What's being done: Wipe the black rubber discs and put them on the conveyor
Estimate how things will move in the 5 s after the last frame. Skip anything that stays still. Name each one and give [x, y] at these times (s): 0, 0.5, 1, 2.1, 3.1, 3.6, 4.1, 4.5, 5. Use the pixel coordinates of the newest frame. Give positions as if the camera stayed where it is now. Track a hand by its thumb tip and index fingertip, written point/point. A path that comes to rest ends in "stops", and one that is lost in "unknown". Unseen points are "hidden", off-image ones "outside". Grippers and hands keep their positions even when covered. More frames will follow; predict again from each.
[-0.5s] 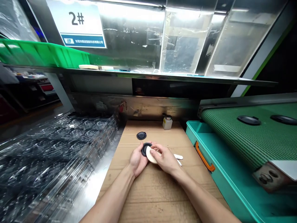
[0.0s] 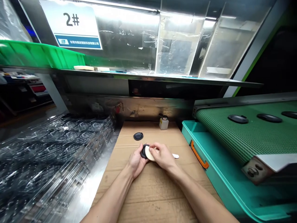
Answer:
cream half-round sponge: [149, 153] [147, 155] [147, 150] [143, 155] [145, 152] [166, 139] [165, 144] [167, 146] [167, 146]
white cloth rag: [175, 156] [175, 156] [175, 156] [175, 156] [175, 156] [175, 156] [175, 156] [159, 159] [163, 115]
left hand: [144, 145]/[150, 145] [143, 145]/[148, 143] [141, 144]/[147, 140] [140, 144]/[144, 138] [141, 143]/[145, 139] [141, 143]/[151, 141] [141, 143]/[144, 141] [137, 141]/[140, 140] [138, 140]/[143, 140]
right hand: [153, 150]/[151, 150] [150, 151]/[147, 146] [148, 149]/[147, 142] [147, 149]/[145, 145] [148, 149]/[147, 146] [169, 136]/[169, 136] [168, 142]/[170, 143] [165, 160]/[164, 158] [168, 116]/[167, 115]

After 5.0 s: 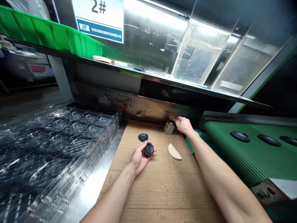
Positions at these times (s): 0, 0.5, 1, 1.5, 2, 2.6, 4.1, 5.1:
black rubber disc: [148, 150] [148, 151] [148, 148] [150, 149] [150, 150] [150, 150] [154, 156] [151, 151]
cream half-round sponge: [174, 152] [174, 152] [174, 152] [174, 152] [174, 152] [174, 152] [174, 152] [170, 147]
white cloth rag: [174, 120] [170, 122] [147, 161] [154, 163] [156, 164] [157, 164] [163, 156] [184, 168]
left hand: [147, 142]/[150, 142] [146, 143]/[149, 142] [146, 144]/[149, 143] [147, 145]/[150, 144] [148, 146]/[150, 145] [148, 146]/[150, 145] [153, 147]/[160, 147] [148, 145]/[155, 145]
right hand: [177, 121]/[174, 120] [174, 122]/[172, 122] [147, 158]/[144, 156] [149, 157]/[147, 157] [151, 157]/[148, 156] [150, 157]/[147, 156] [159, 155]/[156, 152] [169, 151]/[169, 147]

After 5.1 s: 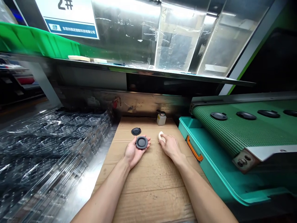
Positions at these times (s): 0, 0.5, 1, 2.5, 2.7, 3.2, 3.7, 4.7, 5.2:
black rubber disc: [219, 116] [219, 116] [219, 116] [219, 116] [219, 116] [219, 116] [219, 116] [219, 116] [213, 118]
cream half-round sponge: [161, 137] [140, 147] [149, 140] [150, 138] [156, 140] [156, 141] [149, 137] [159, 136] [156, 136]
white cloth rag: [166, 152] [175, 155] stops
left hand: [138, 137]/[145, 137] [138, 138]/[145, 137] [136, 137]/[143, 135] [136, 137]/[141, 135] [151, 148]/[141, 130] [150, 146]/[140, 131] [142, 141]/[145, 141] [176, 114]/[172, 114] [211, 113]/[204, 115]
right hand: [160, 141]/[160, 137] [143, 148]/[141, 142] [147, 144]/[149, 134] [150, 145]/[149, 137] [156, 143]/[156, 139] [156, 143]/[157, 138] [148, 145]/[147, 138] [158, 141]/[158, 140] [158, 142]/[158, 138]

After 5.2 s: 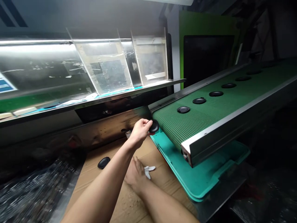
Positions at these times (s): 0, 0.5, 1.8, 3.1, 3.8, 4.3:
black rubber disc: [154, 127] [97, 186] [100, 182] [101, 185] [103, 187] [106, 186]
cream half-round sponge: [119, 164] [111, 168] [104, 174] [101, 192] [104, 199] [109, 177]
left hand: [152, 122]/[150, 125] [94, 181]/[98, 177] [95, 180]/[104, 172] [97, 180]/[104, 173] [99, 181]/[106, 176] [100, 181]/[107, 174]
right hand: [124, 169]/[125, 164] [111, 176]/[111, 167] [101, 190]/[101, 182] [100, 191]/[100, 180] [102, 193]/[101, 193] [106, 182]/[111, 175]

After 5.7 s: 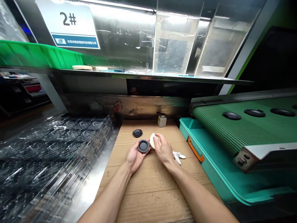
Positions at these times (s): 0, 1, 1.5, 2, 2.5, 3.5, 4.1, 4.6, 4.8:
cream half-round sponge: [153, 141] [147, 143] [148, 155] [142, 157] [151, 144] [150, 145] [144, 150] [154, 142] [158, 139]
right hand: [156, 138]/[156, 135] [150, 143]/[150, 138] [149, 149]/[146, 147] [145, 150]/[142, 151] [149, 144]/[147, 141] [151, 142]/[151, 142] [149, 144]/[148, 143] [156, 137]/[156, 135] [162, 136]/[162, 135]

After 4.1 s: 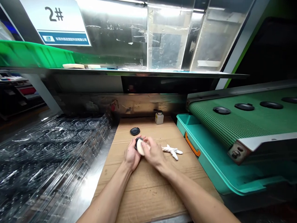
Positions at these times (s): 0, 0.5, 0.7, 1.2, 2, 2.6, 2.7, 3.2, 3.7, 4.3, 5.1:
black rubber disc: [138, 144] [141, 146] [136, 144] [132, 146] [135, 144] [135, 144] [135, 143] [136, 144] [142, 145] [136, 147] [146, 145]
cream half-round sponge: [141, 147] [150, 139] [155, 136] [157, 137] [157, 137] [157, 135] [155, 133] [156, 135] [157, 135] [157, 136] hidden
white cloth rag: [173, 151] [173, 151] [173, 151] [165, 150] [145, 147] [162, 158] stops
left hand: [137, 138]/[141, 136] [137, 139]/[141, 136] [132, 138]/[138, 135] [132, 140]/[136, 136] [134, 139]/[139, 136] [133, 139]/[138, 135] [133, 139]/[138, 135] [134, 139]/[139, 137] [152, 152]/[137, 132] [143, 145]/[143, 141] [198, 114]/[191, 109]
right hand: [145, 141]/[145, 140] [153, 134]/[152, 132] [158, 133]/[159, 132] [167, 152]/[167, 146] [146, 146]/[147, 147] [156, 138]/[157, 135] [154, 138]/[154, 135] [156, 139]/[155, 139] [157, 139]/[160, 137] [157, 139]/[160, 138] unknown

